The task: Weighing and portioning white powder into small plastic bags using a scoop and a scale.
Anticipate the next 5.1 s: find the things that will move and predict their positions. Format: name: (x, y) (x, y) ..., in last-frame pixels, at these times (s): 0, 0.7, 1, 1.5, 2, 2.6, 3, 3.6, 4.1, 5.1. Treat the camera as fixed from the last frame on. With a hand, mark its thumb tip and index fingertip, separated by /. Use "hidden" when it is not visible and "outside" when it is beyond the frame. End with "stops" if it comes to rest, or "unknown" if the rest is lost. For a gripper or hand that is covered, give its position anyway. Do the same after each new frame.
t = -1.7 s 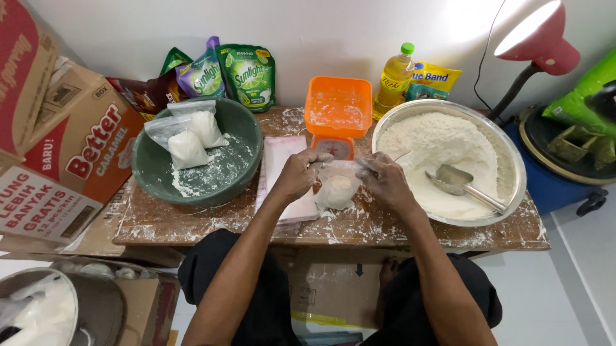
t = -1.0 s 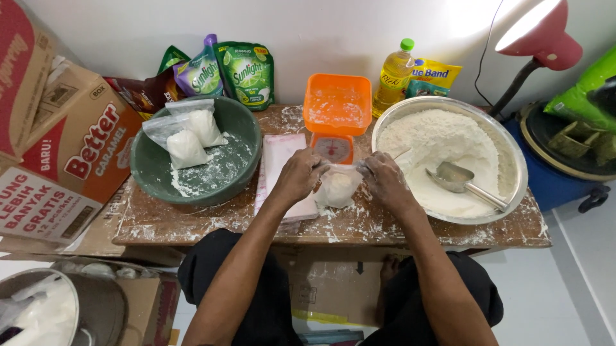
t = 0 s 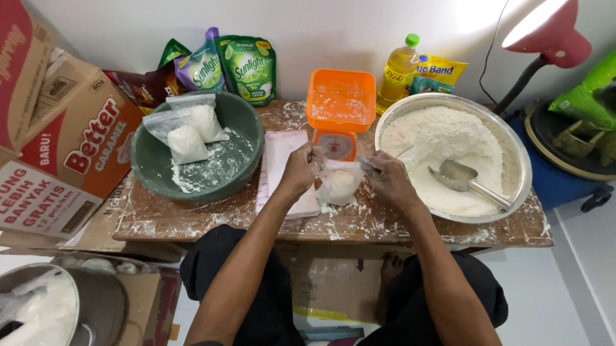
left hand: (323, 163)/(328, 153) (333, 171)/(327, 169) (336, 169)/(326, 166) (333, 174)/(329, 174) (334, 177)/(332, 175) (331, 174)/(327, 176) (325, 167)/(326, 175) (324, 170)/(329, 177) (336, 177)/(338, 175) (333, 171)/(324, 178)
right hand: (363, 169)/(360, 167) (362, 170)/(367, 170) (360, 171)/(362, 169) (347, 188)/(347, 161) (346, 188)/(351, 149) (351, 179)/(353, 177) (354, 175)/(354, 170) (360, 181)/(362, 182) (360, 183)/(360, 177) (348, 178)/(351, 177)

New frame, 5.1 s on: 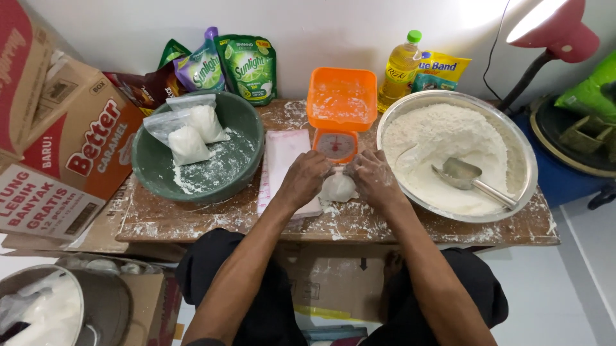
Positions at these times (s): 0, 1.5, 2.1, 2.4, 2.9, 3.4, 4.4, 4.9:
small plastic bag filled with white powder: (338, 186) (337, 185) (337, 183) (338, 181) (335, 183) (338, 176) (236, 143) (221, 132)
left hand: (334, 170)/(326, 176) (329, 168)/(324, 172) (322, 175)/(320, 171) (325, 170)/(320, 171) (324, 169)/(321, 172) (326, 165)/(319, 166) (191, 119)/(187, 124) (183, 114)/(179, 114)
right hand: (350, 176)/(353, 175) (349, 174)/(352, 172) (362, 172)/(363, 174) (363, 174)/(360, 160) (350, 180)/(356, 175) (352, 162)/(359, 168) (234, 113)/(239, 115) (217, 108)/(223, 110)

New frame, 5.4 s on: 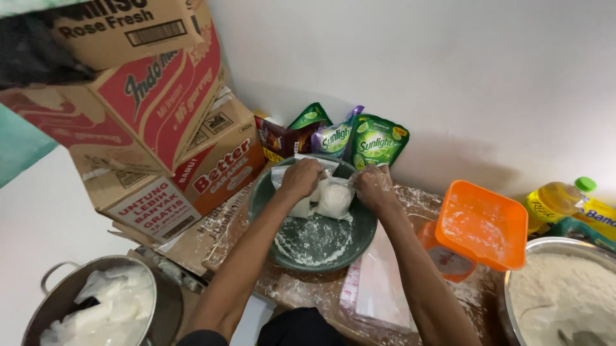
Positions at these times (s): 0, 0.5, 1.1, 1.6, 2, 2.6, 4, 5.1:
small plastic bag filled with white powder: (335, 198) (336, 196) (353, 205) (342, 201) stops
empty clear plastic bag: hidden hidden hidden hidden hidden (395, 274) (405, 283) (464, 296)
left hand: (327, 176)/(320, 171) (328, 174)/(327, 162) (366, 210)/(365, 198) (412, 276)/(410, 267) (395, 290)/(395, 277) (395, 294)/(388, 275) (406, 279)/(400, 278) (441, 278)/(451, 272)
right hand: (356, 184)/(358, 187) (353, 188)/(357, 174) (377, 227)/(384, 216) (418, 286)/(422, 275) (442, 325)/(447, 322) (454, 334)/(462, 334) (456, 345)/(457, 335) (514, 308)/(502, 308)

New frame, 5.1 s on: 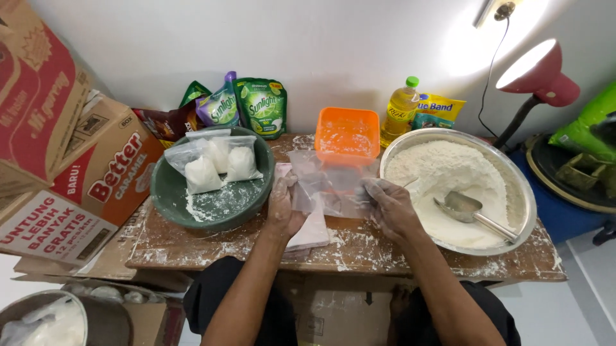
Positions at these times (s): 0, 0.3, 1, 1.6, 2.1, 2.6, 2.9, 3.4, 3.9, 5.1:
empty clear plastic bag: (332, 187) (341, 189) (354, 193) (358, 198) (358, 206) (358, 194) stops
left hand: (302, 175)/(307, 168) (310, 184)/(312, 185) (325, 185)/(315, 181) (353, 187)/(349, 171) (353, 196)/(344, 202) (360, 209)/(356, 215) (342, 193)/(338, 200) (345, 189)/(347, 194) (346, 195)/(340, 191) (357, 195)/(340, 193)
right hand: (369, 183)/(364, 187) (371, 183)/(370, 189) (375, 185)/(380, 191) (353, 204)/(365, 204) (355, 193)/(365, 197) (369, 198)/(372, 195) (365, 206)/(367, 199) (360, 198)/(361, 186) (380, 193)/(375, 181) (358, 194)/(371, 197)

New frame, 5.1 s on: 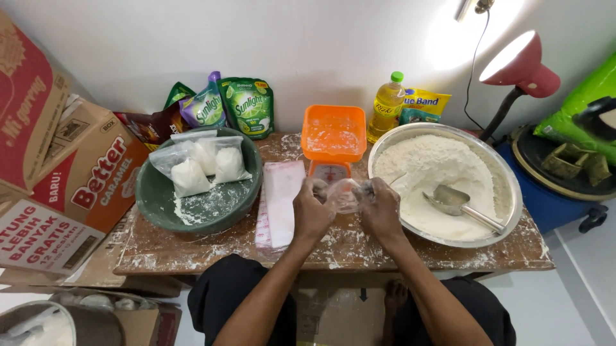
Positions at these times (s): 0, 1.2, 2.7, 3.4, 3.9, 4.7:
left hand: (343, 193)/(327, 191) (327, 187)/(330, 192) (337, 193)/(324, 183) (342, 192)/(326, 190) (325, 190)/(328, 193) (338, 199)/(324, 186)

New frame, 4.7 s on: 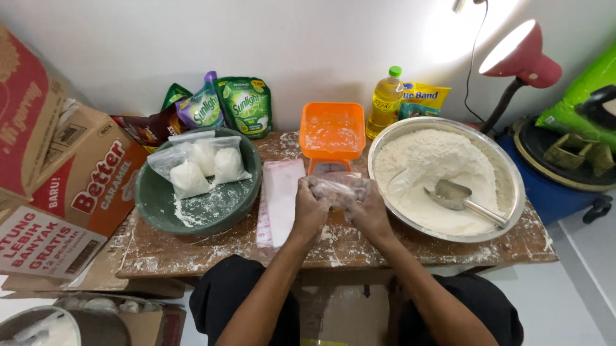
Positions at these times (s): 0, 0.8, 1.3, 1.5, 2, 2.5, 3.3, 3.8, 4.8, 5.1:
empty clear plastic bag: (338, 189) (341, 196) (343, 198) (345, 194) (354, 183) (396, 181) (445, 184) (434, 172) (424, 168) (435, 166)
metal scoop: (460, 198) (460, 198) (460, 198) (460, 198) (460, 198) (460, 198) (464, 199) (452, 193) (418, 197) (460, 202)
left hand: (337, 196)/(322, 183) (330, 188)/(326, 190) (343, 198)/(332, 183) (335, 191)/(331, 197) (360, 193)/(350, 197) (394, 173)/(388, 171) (441, 169)/(431, 173) (427, 156)/(419, 162) (420, 147)/(416, 151) (427, 149)/(423, 154)
right hand: (340, 195)/(351, 185) (333, 201)/(345, 190) (345, 196)/(349, 194) (344, 194)/(350, 184) (357, 185)/(363, 175) (397, 179)/(412, 165) (496, 211)/(501, 207) (474, 205)/(469, 209) (441, 213)/(445, 210) (488, 218)/(492, 222)

